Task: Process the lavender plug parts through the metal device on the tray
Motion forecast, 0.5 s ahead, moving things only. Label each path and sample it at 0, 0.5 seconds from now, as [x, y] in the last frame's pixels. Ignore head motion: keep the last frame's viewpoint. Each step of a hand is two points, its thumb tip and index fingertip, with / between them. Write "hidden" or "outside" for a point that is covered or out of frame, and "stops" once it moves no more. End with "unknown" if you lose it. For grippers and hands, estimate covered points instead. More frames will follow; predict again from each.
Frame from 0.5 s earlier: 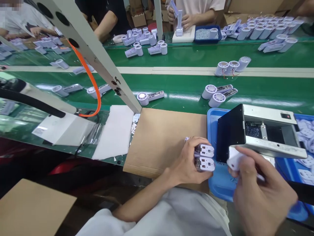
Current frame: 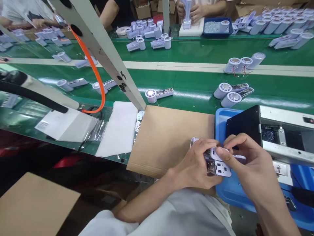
lavender plastic end cap: [237, 158] [243, 165]
left hand: [224, 176]/[217, 146] [236, 193]/[220, 157]
right hand: [213, 149]/[223, 153] [244, 157]/[236, 149]

